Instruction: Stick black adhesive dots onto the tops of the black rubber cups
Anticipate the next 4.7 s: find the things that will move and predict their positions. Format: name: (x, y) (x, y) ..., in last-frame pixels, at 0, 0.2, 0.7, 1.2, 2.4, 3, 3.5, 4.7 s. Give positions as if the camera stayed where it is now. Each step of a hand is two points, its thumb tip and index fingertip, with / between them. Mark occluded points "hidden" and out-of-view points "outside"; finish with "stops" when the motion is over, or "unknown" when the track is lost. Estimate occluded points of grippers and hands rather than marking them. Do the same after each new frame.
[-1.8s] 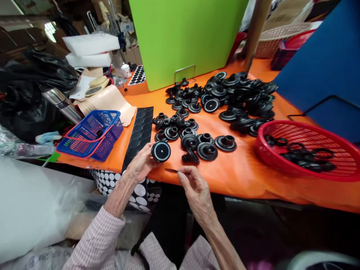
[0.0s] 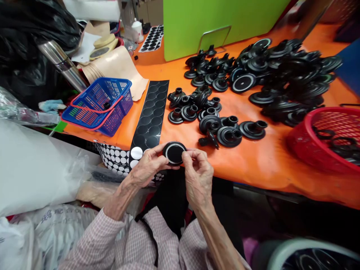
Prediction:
black rubber cup: (174, 153) (174, 154) (169, 152) (182, 133) (178, 128) stops
black rubber cup: (176, 116) (176, 116) (176, 116) (176, 116) (176, 116) (174, 111) (162, 136) (174, 163)
black adhesive dot: hidden hidden hidden hidden (153, 151) (184, 159) (188, 160) (176, 165)
left hand: (176, 160)/(180, 146) (175, 153)/(179, 146) (168, 151)/(170, 144) (139, 147)/(133, 145) (155, 145)/(152, 149) (180, 112)/(179, 106) (163, 130)/(163, 127) (174, 173)/(175, 153)
right hand: (184, 151)/(184, 157) (184, 153)/(184, 158) (174, 152)/(177, 152) (187, 134)/(194, 129) (156, 157)/(153, 147) (190, 158)/(183, 160) (197, 160)/(197, 165) (186, 163)/(184, 168)

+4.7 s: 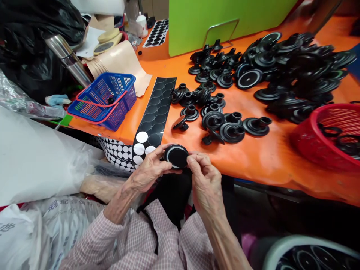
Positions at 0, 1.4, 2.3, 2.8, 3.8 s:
black rubber cup: (180, 124) (180, 124) (180, 125) (179, 137) (176, 142)
black rubber cup: (176, 157) (172, 156) (162, 149) (162, 154) (163, 159)
left hand: (176, 165)/(178, 146) (172, 157)/(173, 148) (165, 130)/(169, 134) (170, 142)/(170, 140) (173, 146)/(170, 150)
right hand: (188, 156)/(185, 161) (181, 157)/(184, 159) (182, 133)/(182, 126) (175, 144)/(179, 138) (172, 149)/(174, 142)

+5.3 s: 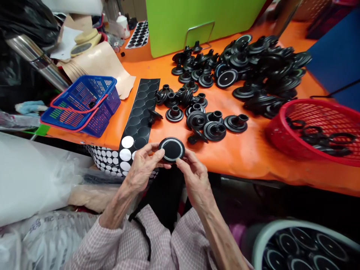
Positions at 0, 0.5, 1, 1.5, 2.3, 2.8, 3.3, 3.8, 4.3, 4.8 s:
black rubber cup: (172, 149) (169, 151) (168, 152) (162, 153) (174, 134) (166, 116) hidden hidden hidden hidden
black rubber cup: (154, 116) (154, 116) (154, 116) (154, 116) (156, 125) (153, 129) (62, 91) hidden hidden hidden
black rubber cup: (197, 137) (197, 137) (197, 137) (197, 137) (184, 138) (172, 124) hidden hidden hidden hidden
black rubber cup: (214, 130) (214, 130) (214, 130) (214, 130) (214, 130) (214, 130) (214, 130) (210, 128) (192, 128) (192, 128)
left hand: (169, 149)/(167, 147) (170, 161)/(164, 146) (170, 160)/(165, 148) (166, 160)/(161, 150) (159, 121)/(158, 121) (157, 124)/(159, 125) (56, 70)/(48, 61) (131, 141)/(131, 136) (130, 149)/(128, 151) (134, 152)/(134, 155)
right hand: (176, 159)/(174, 150) (172, 161)/(172, 153) (171, 160)/(173, 155) (166, 159)/(166, 156) (179, 131)/(178, 136) (173, 112)/(169, 113) unknown

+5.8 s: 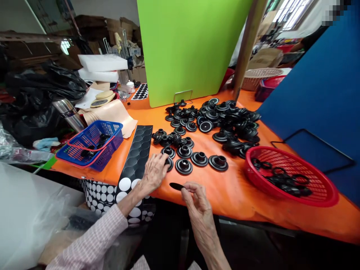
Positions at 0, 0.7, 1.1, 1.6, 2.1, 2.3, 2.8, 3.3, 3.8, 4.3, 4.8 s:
black rubber cup: (167, 163) (164, 182) (166, 189) (166, 190) (166, 190) (165, 190) (159, 189) (165, 164) stops
black adhesive dot: (177, 186) (176, 195) (167, 190) (166, 191) (165, 190) (164, 191) (158, 190) hidden hidden hidden hidden
black adhesive dot: hidden hidden hidden hidden hidden hidden hidden hidden (131, 169) (154, 185) (210, 196)
left hand: (169, 165)/(169, 158) (160, 181)/(164, 176) (161, 189)/(166, 181) (161, 190)/(166, 181) (160, 189)/(166, 183) (161, 188)/(164, 184) (155, 186)/(155, 182) (127, 178)/(124, 176) (128, 178)/(130, 175) (155, 184)/(153, 183) (189, 169)/(191, 163)
right hand: (184, 188)/(183, 189) (183, 192)/(184, 197) (175, 190)/(174, 193) (173, 190)/(172, 193) (173, 190)/(173, 193) (171, 191)/(171, 194) (163, 188)/(167, 187) (143, 182)/(141, 172) (134, 173)/(132, 174) (159, 192)/(159, 186) (216, 199)/(215, 202)

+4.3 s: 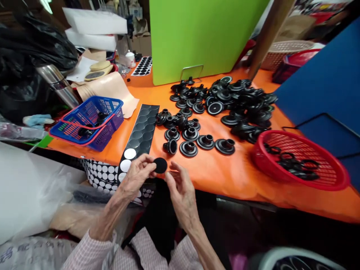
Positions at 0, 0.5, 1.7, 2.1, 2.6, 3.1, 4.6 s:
black rubber cup: (188, 149) (195, 147) (176, 174) (176, 174) (174, 174) (193, 151) (194, 142)
black adhesive dot: (160, 165) (219, 177) (177, 175) (176, 175) (174, 176) hidden hidden
left hand: (161, 164)/(158, 164) (197, 150)/(199, 145) (170, 168)/(180, 170) (170, 168)/(179, 170) (175, 173)/(179, 169) (131, 151)/(123, 143) (137, 153)/(132, 150)
right hand: (165, 173)/(164, 167) (225, 181)/(222, 183) (186, 174)/(184, 177) (184, 174)/(183, 177) (183, 175)/(185, 176) (201, 155)/(204, 154) (162, 156)/(156, 157)

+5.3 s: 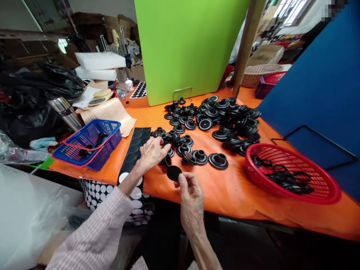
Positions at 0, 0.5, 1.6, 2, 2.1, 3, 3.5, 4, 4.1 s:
long sheet of black adhesive dots: (134, 154) (134, 154) (134, 154) (134, 154) (134, 154) (134, 154) (134, 154) (127, 164) (121, 163)
black rubber cup: (157, 137) (155, 146) (149, 189) (149, 189) (149, 189) (147, 190) (147, 192) (150, 150) (150, 150)
black adhesive dot: (174, 173) (174, 185) (152, 189) (152, 189) (152, 189) (149, 190) (149, 192) hidden hidden
left hand: (171, 149)/(166, 147) (152, 140)/(153, 142) (149, 199)/(154, 181) (149, 199)/(155, 179) (149, 199)/(155, 179) (150, 189)/(154, 183) (146, 188)/(151, 180) (127, 175)/(121, 172) (127, 177)/(124, 177)
right hand: (179, 175)/(178, 180) (178, 183)/(178, 180) (159, 188)/(159, 190) (158, 188)/(158, 191) (159, 188)/(158, 191) (158, 189)/(158, 193) (155, 188)/(158, 188) (145, 175)/(145, 171) (134, 181)/(131, 173)

